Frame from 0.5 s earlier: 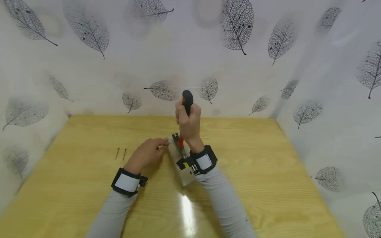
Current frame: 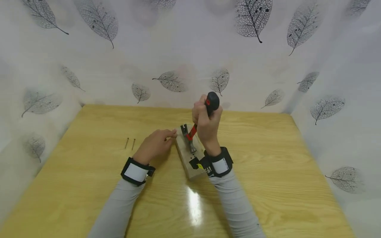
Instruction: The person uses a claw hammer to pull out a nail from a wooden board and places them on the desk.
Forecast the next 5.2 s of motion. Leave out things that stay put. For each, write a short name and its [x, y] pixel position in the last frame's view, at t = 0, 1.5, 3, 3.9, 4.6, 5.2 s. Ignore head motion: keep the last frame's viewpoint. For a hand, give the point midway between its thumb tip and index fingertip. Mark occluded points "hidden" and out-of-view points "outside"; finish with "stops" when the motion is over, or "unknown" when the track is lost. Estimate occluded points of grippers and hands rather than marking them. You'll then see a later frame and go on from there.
red and black claw hammer: [197, 126] [204, 127] [210, 129] [224, 132] [244, 141] [264, 146]
small metal nail: hidden hidden [174, 126] [142, 143] [142, 146] [142, 148]
left hand: [175, 138] [176, 135] [177, 128] [140, 147] [140, 148] [140, 135]
right hand: [198, 107] [211, 109] [218, 112] [230, 113] [253, 120] [267, 123]

